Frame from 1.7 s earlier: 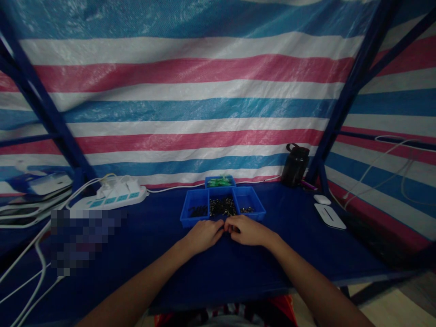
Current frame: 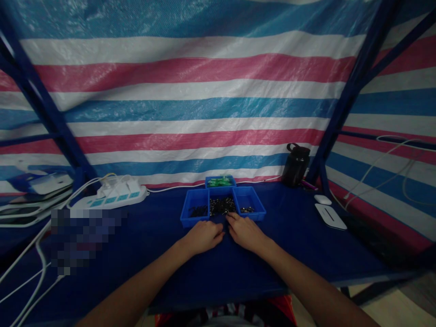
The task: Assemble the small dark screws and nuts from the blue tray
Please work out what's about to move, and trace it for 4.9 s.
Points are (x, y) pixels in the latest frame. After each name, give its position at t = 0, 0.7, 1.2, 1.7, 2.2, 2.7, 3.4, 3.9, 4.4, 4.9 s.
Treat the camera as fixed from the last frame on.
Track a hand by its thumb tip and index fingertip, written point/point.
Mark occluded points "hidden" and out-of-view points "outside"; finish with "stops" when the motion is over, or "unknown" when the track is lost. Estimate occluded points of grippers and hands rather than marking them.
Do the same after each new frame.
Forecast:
right hand: (231, 227)/(225, 218) (231, 227)/(222, 218) (230, 228)/(223, 223) (230, 229)/(228, 229) (229, 233)/(226, 233) (228, 231)/(218, 223) (228, 231)/(217, 217) (225, 229)/(227, 234) stops

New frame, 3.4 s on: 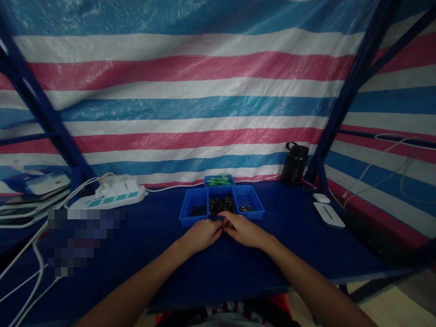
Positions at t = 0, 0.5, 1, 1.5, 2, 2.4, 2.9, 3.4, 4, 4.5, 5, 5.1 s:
right hand: (227, 230)/(216, 216) (225, 228)/(226, 233) (227, 230)/(226, 230) (227, 231)/(227, 230) (224, 228)/(227, 231) (225, 227)/(225, 229) (227, 227)/(226, 230) (226, 226)/(228, 232) (226, 228)/(227, 234) (227, 229)/(229, 233) stops

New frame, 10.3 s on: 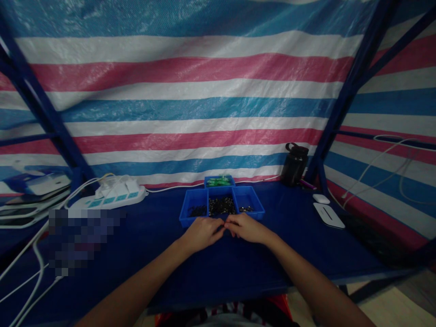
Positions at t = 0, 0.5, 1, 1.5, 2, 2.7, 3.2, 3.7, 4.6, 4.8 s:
right hand: (226, 225)/(229, 233) (226, 225)/(228, 233) (228, 228)/(227, 233) (230, 228)/(227, 232) (230, 229)/(228, 233) (228, 231)/(228, 234) (228, 231)/(228, 232) (227, 231)/(228, 229) (231, 234)/(229, 232) (230, 235)/(228, 233)

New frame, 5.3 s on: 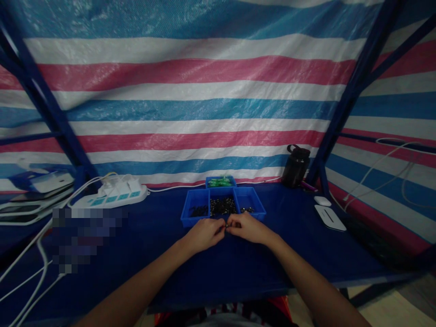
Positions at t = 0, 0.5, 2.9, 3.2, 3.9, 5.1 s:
small dark screw: (226, 227) (233, 213) hidden hidden hidden hidden
small metal nut: (227, 227) (233, 213) hidden hidden hidden hidden
left hand: (223, 230)/(222, 233) (225, 230)/(223, 233) (225, 234)/(221, 238) (223, 239)/(219, 241) (222, 239)/(214, 243) (225, 235)/(221, 234)
right hand: (228, 231)/(228, 231) (232, 216)/(232, 216) unknown

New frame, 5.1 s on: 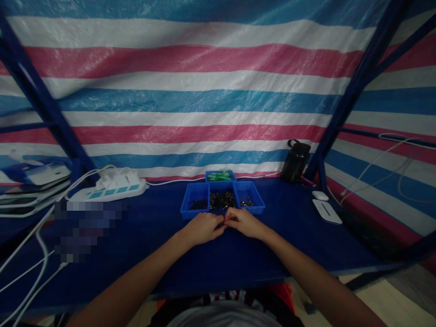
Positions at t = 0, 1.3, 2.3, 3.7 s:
right hand: (226, 223)/(225, 223) (227, 223)/(229, 230) (226, 229)/(227, 234) (225, 226)/(227, 233)

